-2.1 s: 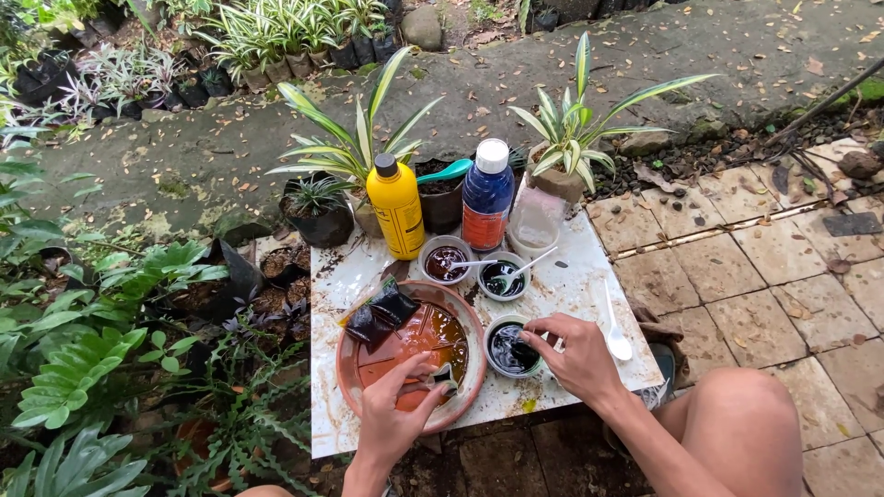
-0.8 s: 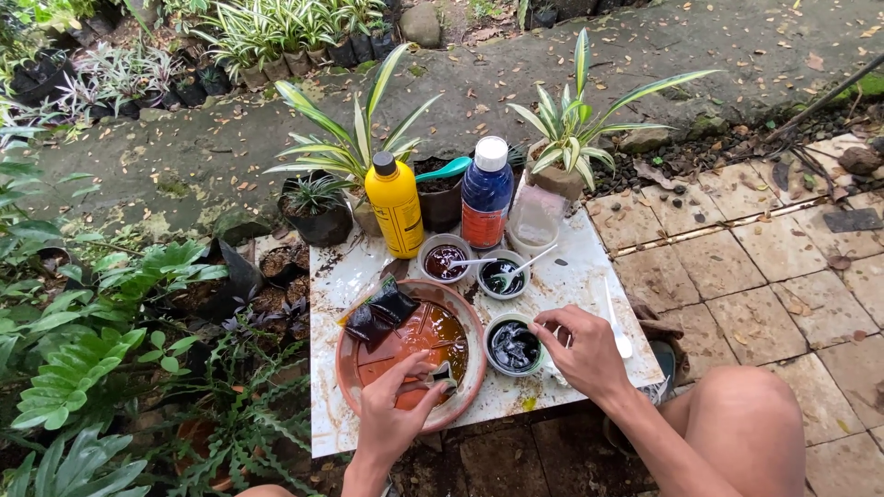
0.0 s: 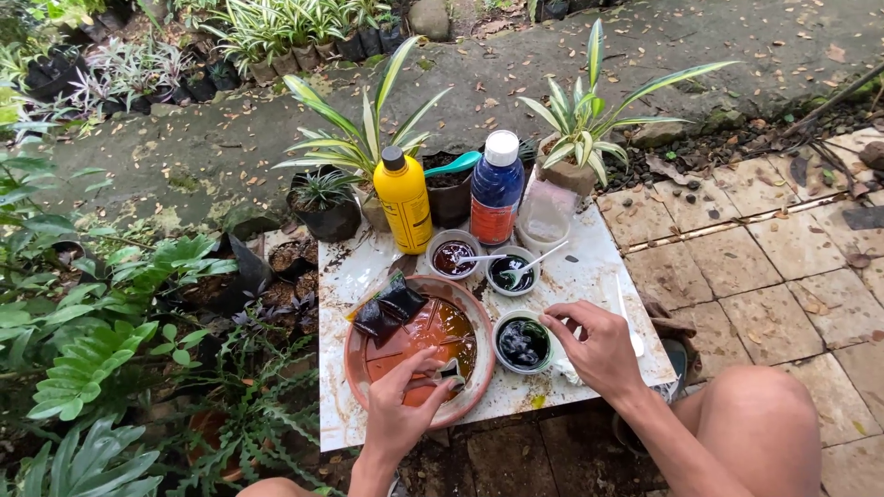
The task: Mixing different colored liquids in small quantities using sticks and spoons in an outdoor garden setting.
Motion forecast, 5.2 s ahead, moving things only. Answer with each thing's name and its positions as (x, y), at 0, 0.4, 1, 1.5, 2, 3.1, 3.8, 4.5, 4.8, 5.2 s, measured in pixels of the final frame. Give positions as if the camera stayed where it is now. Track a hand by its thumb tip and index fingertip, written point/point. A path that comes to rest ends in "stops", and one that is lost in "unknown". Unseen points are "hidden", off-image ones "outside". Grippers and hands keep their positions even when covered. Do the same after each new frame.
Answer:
clear plastic spoon: (539, 329) (544, 323) (552, 317) (545, 324) (541, 326) (502, 336) (476, 353) (514, 321) (539, 324) (543, 334)
left hand: (455, 387)/(435, 347) (454, 387)/(434, 347) (450, 388)/(433, 348) (450, 388)/(435, 349) (451, 390)/(434, 345) (457, 386)/(435, 334) (458, 386)/(426, 327) (453, 380)/(421, 329) (450, 379)/(416, 328) (449, 377)/(414, 328)
right hand: (542, 324)/(543, 313) (550, 315)/(553, 307) (560, 307)/(562, 304) (557, 303)/(558, 309) (551, 306)/(551, 312) (520, 314)/(514, 325) (488, 350)/(483, 340) (543, 310)/(539, 310) (560, 311)/(559, 309) (550, 318)/(552, 316)

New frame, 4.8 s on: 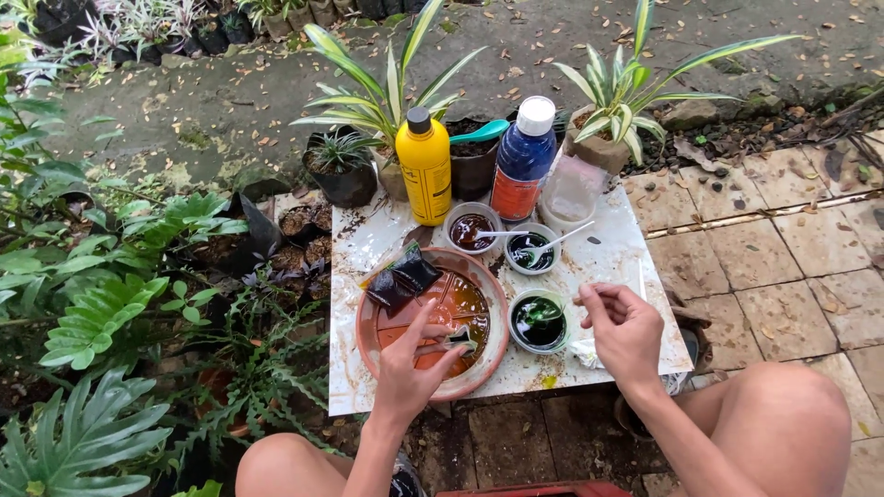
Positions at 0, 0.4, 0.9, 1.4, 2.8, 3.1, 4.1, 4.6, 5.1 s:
left hand: (463, 354)/(432, 301) (462, 352)/(430, 300) (462, 352)/(430, 301) (459, 351)/(427, 301) (472, 361)/(438, 305) (464, 366)/(443, 316) (453, 358)/(439, 312) (450, 347)/(425, 302) (444, 348)/(420, 304)
right hand: (582, 292)/(580, 291) (570, 299)/(571, 298) (562, 303)/(565, 302) (570, 300)/(593, 275) (481, 354)/(476, 347) (486, 353)/(480, 345) (493, 346)/(483, 341) (486, 340)/(480, 330) (485, 351)/(477, 341)

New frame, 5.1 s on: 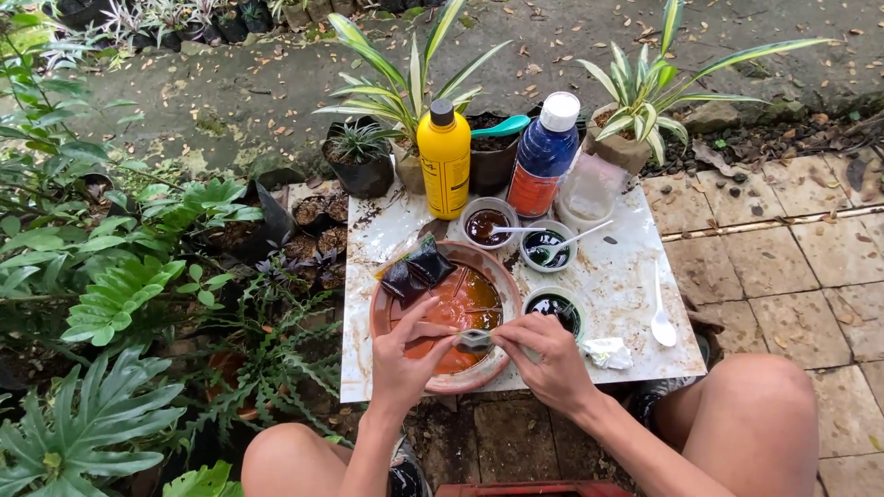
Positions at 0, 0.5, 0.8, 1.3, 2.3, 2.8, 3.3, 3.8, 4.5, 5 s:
left hand: (458, 341)/(436, 296) (459, 351)/(450, 310) (463, 351)/(455, 313) (469, 352)/(465, 313) (477, 368)/(456, 323) (478, 357)/(463, 335) (479, 354)/(464, 331) (480, 357)/(457, 317) (478, 358)/(449, 304) (477, 358)/(446, 301)
right hand: (498, 346)/(491, 335) (482, 354)/(477, 344) (482, 358)/(476, 347) (482, 358)/(474, 344) (489, 354)/(484, 342) (487, 356)/(484, 345) (486, 354)/(484, 349) (488, 356)/(485, 344) (620, 272)/(631, 267) (580, 288)/(587, 287)

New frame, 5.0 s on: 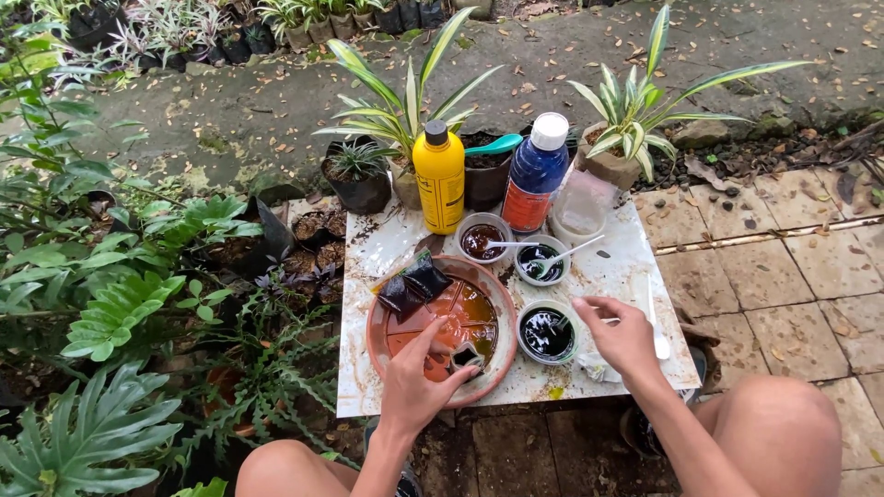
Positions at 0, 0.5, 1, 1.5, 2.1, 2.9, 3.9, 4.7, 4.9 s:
clear plastic spoon: (566, 324) (566, 323) (582, 313) (535, 325) (489, 342) (566, 319) (571, 320) (516, 328) (508, 333)
left hand: (474, 371)/(443, 315) (474, 371)/(440, 313) (477, 373)/(441, 311) (477, 374)/(438, 308) (477, 374)/(434, 308) (476, 372)/(439, 311) (475, 371)/(438, 309) (479, 372)/(431, 303) (480, 371)/(430, 302)
right hand: (574, 302)/(582, 301) (576, 301)/(575, 306) (603, 289)/(597, 304) (558, 304)/(553, 311) (497, 347)/(489, 337) (594, 298)/(594, 300) (595, 303)/(596, 312) (541, 314)/(537, 316) (528, 315)/(527, 316)

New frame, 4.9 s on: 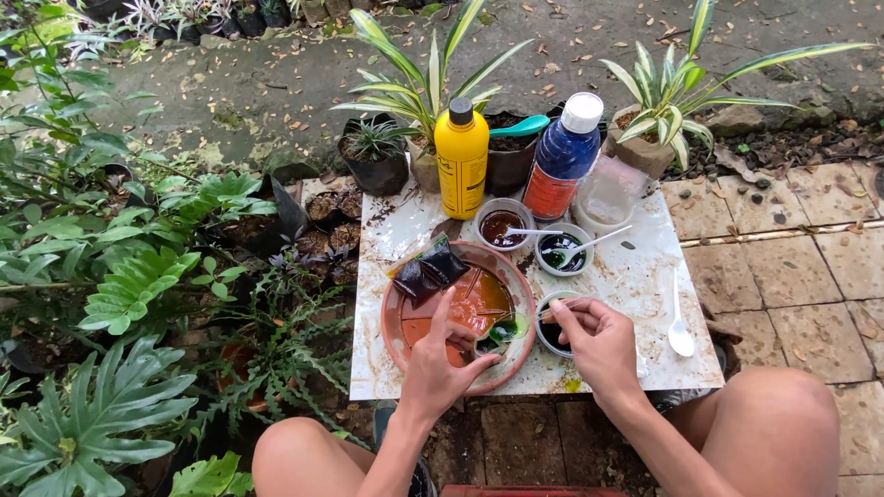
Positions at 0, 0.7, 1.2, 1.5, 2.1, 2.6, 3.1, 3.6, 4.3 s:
clear plastic spoon: (529, 323) (516, 336) (548, 308) (571, 302) (591, 308) (589, 311) (586, 312) (590, 319) (596, 318)
right hand: (551, 306)/(549, 306) (529, 347)/(524, 333) (585, 302)/(579, 298) (606, 294)/(602, 289) (625, 288)/(621, 285) (616, 295)/(614, 297) (620, 297)/(612, 298) (614, 300)/(608, 309) (626, 296)/(616, 306)

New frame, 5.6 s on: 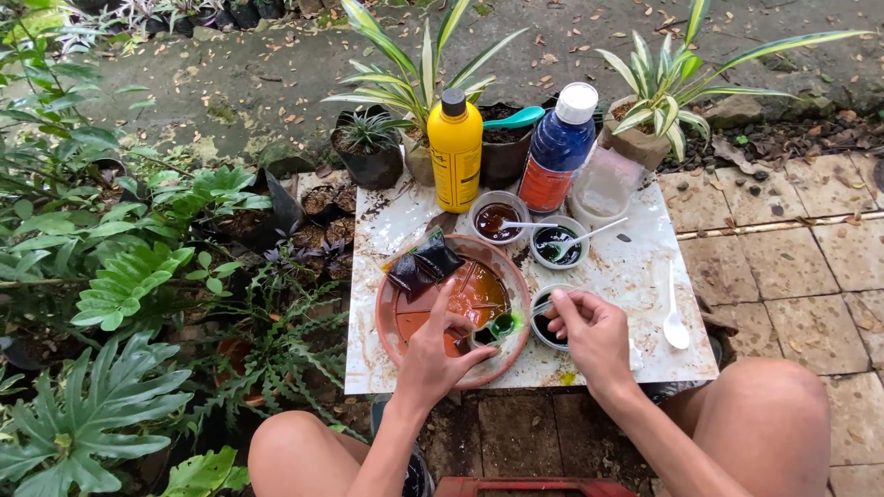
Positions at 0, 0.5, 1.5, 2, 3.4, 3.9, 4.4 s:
clear plastic spoon: (529, 315) (508, 332) (588, 315) (590, 314) (521, 319) (516, 324) (587, 312)
right hand: (556, 297)/(546, 302) (516, 341)/(510, 331) (620, 295)/(614, 304) (617, 295)/(614, 301) (544, 307)/(539, 303) (541, 329)/(533, 317) (617, 292)/(613, 296)

